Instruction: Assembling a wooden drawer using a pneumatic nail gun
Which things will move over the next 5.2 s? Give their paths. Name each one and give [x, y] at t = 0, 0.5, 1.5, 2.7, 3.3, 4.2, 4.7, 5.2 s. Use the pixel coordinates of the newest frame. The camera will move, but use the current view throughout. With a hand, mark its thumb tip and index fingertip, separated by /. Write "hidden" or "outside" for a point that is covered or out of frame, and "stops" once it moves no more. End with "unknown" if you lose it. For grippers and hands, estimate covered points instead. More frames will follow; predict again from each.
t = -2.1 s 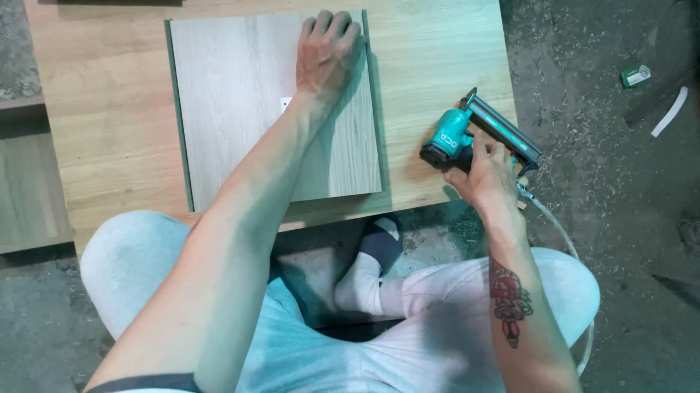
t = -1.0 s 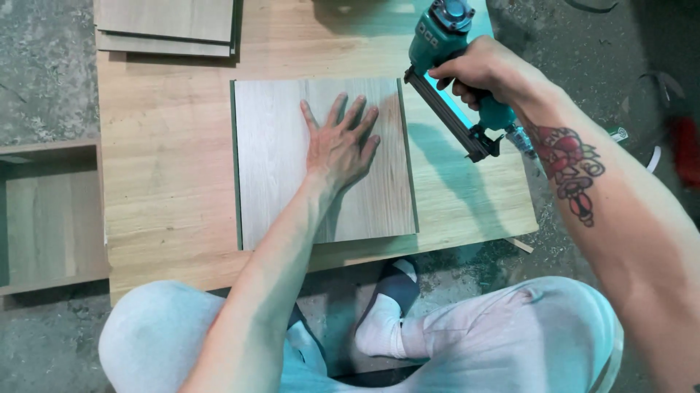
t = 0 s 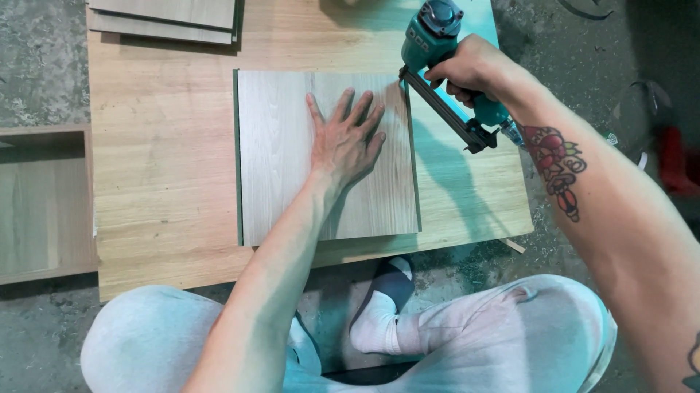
teal pneumatic nail gun: [451, 72] [451, 73] [455, 82] [467, 92] [456, 95] [455, 98] [457, 113] [457, 114]
right hand: [431, 77]/[435, 87] [432, 76]/[440, 87] [433, 82]/[439, 96] [444, 89]/[448, 106] [435, 92]/[439, 109] [434, 96]/[437, 112] [437, 111]/[446, 129] [437, 114]/[445, 129]

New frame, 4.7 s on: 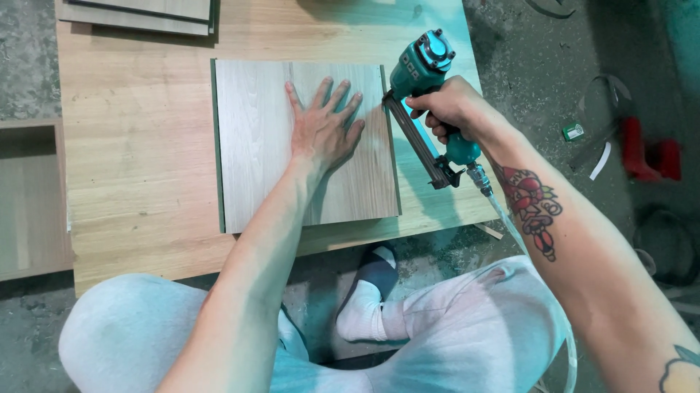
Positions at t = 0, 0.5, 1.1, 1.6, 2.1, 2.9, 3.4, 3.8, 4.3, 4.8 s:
teal pneumatic nail gun: [430, 103] [430, 104] [424, 103] [433, 120] [435, 138] [434, 137] [441, 177] [441, 182] [442, 183] [448, 212]
right hand: [411, 101]/[420, 119] [411, 104]/[419, 119] [408, 108]/[416, 116] [415, 122]/[422, 134] [417, 139]/[422, 149] [416, 140]/[425, 150] [422, 183]/[428, 190] [422, 188]/[427, 193] [422, 189]/[430, 196] [427, 217]/[438, 225]

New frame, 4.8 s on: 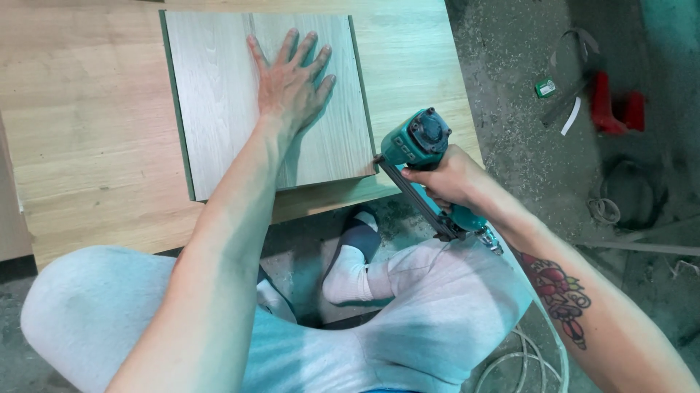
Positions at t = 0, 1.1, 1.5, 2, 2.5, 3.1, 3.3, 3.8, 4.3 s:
teal pneumatic nail gun: [429, 169] [428, 174] [425, 173] [451, 98] [440, 114] [442, 121] stops
left hand: [333, 76]/[329, 45] [330, 74]/[326, 44] [331, 75]/[327, 45] [362, 193]/[364, 151] [365, 174]/[364, 151] [185, 147]/[174, 147] [197, 167]/[184, 165] [185, 198]/[171, 169] [207, 191]/[188, 172]
right hand: [407, 176]/[418, 183] [408, 181]/[420, 186] [410, 181]/[413, 182] [434, 111]/[443, 80] [413, 136]/[434, 95] [369, 172]/[377, 150] [363, 169]/[374, 154] [362, 167]/[372, 156] [368, 164]/[379, 153]

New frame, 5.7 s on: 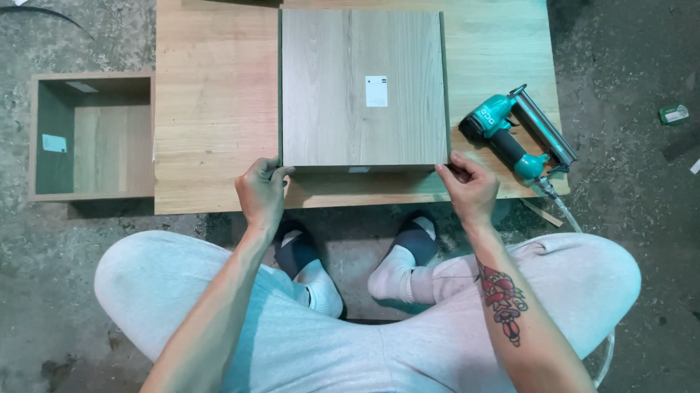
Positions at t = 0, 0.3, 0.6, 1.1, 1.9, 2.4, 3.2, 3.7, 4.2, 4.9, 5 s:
grey wooden drawer box with white label: [363, 91] [369, 96] [370, 115] [373, 114] [361, 101] [362, 101] [373, 97] [372, 89] [367, 82] [354, 99] [354, 105]
left hand: [291, 167]/[282, 164] [306, 180]/[294, 179] [366, 232]/[353, 228] [268, 125]/[258, 118] [287, 186]/[279, 182] [286, 187]/[278, 183] [403, 199]/[441, 150] [429, 176]/[442, 145] [441, 163]/[448, 133] [433, 181]/[437, 154] [430, 183]/[436, 157]
right hand: [436, 166]/[452, 156] [450, 160]/[462, 154] [474, 119]/[478, 111] [413, 176]/[431, 165] [445, 175]/[444, 167] [454, 176]/[443, 171] [433, 180]/[448, 165] [444, 169]/[452, 156] [445, 156]/[454, 141] [438, 179]/[443, 166] [434, 183]/[442, 171]

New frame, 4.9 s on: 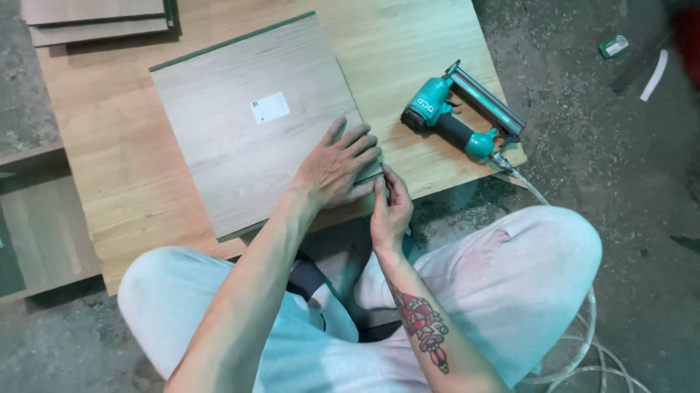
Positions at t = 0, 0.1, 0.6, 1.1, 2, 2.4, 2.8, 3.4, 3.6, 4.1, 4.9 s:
teal pneumatic nail gun: [459, 115] [459, 115] [459, 115] [459, 115] [454, 120] [462, 137] [414, 158] [413, 165] [412, 167] [409, 165] [415, 156]
left hand: [374, 184]/[371, 154] [372, 186]/[372, 159] [363, 189]/[373, 153] [358, 194]/[371, 160] [364, 166]/[366, 161] [360, 165]/[369, 157] [368, 167]/[367, 158] [371, 164]/[372, 157] [371, 165]/[371, 157] [370, 164]/[373, 156] [258, 188]/[206, 160]
right hand: [378, 180]/[382, 165] [376, 185]/[382, 169] [369, 185]/[383, 166] [371, 189]/[379, 174] [451, 138]/[457, 131] [464, 161]/[464, 157] [418, 183]/[434, 190] [418, 186]/[433, 194] [416, 183]/[431, 192] [418, 175]/[429, 184] [416, 164]/[427, 175]

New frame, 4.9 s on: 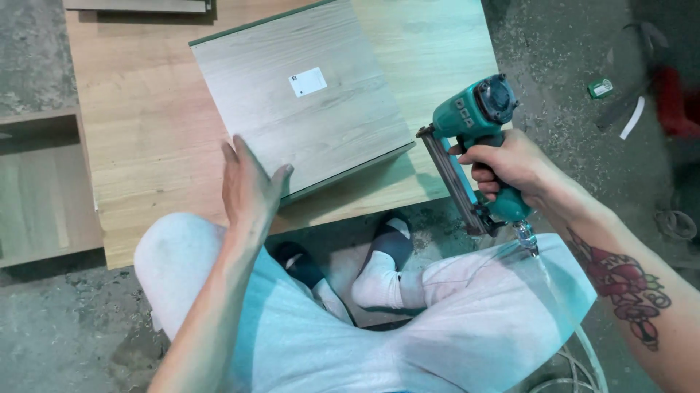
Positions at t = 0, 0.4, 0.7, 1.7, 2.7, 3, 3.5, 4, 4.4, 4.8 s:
teal pneumatic nail gun: [477, 148] [457, 153] [467, 146] [463, 135] [438, 144] [426, 149] [406, 167] [407, 167] [391, 182] [390, 184]
grey wooden drawer box with white label: [304, 97] [315, 96] [322, 95] [323, 92] [328, 81] [335, 75] [342, 70] [344, 68] [350, 66] [349, 64]
left hand: [290, 172]/[235, 137] [299, 184]/[267, 170] [314, 194]/[283, 177] [331, 194]/[287, 180] [343, 182]/[303, 168] [349, 179]/[313, 161] [355, 178]/[328, 155] [354, 179]/[329, 154] [354, 181]/[334, 150] [354, 178]/[335, 148]
right hand: [463, 158]/[476, 169] [442, 159]/[457, 162] [455, 151]/[467, 154] [455, 143]/[459, 150] [432, 153]/[438, 158] [421, 157]/[427, 163] [402, 172]/[410, 178] [404, 175]/[411, 181] [387, 184]/[396, 191] [388, 187]/[393, 192]

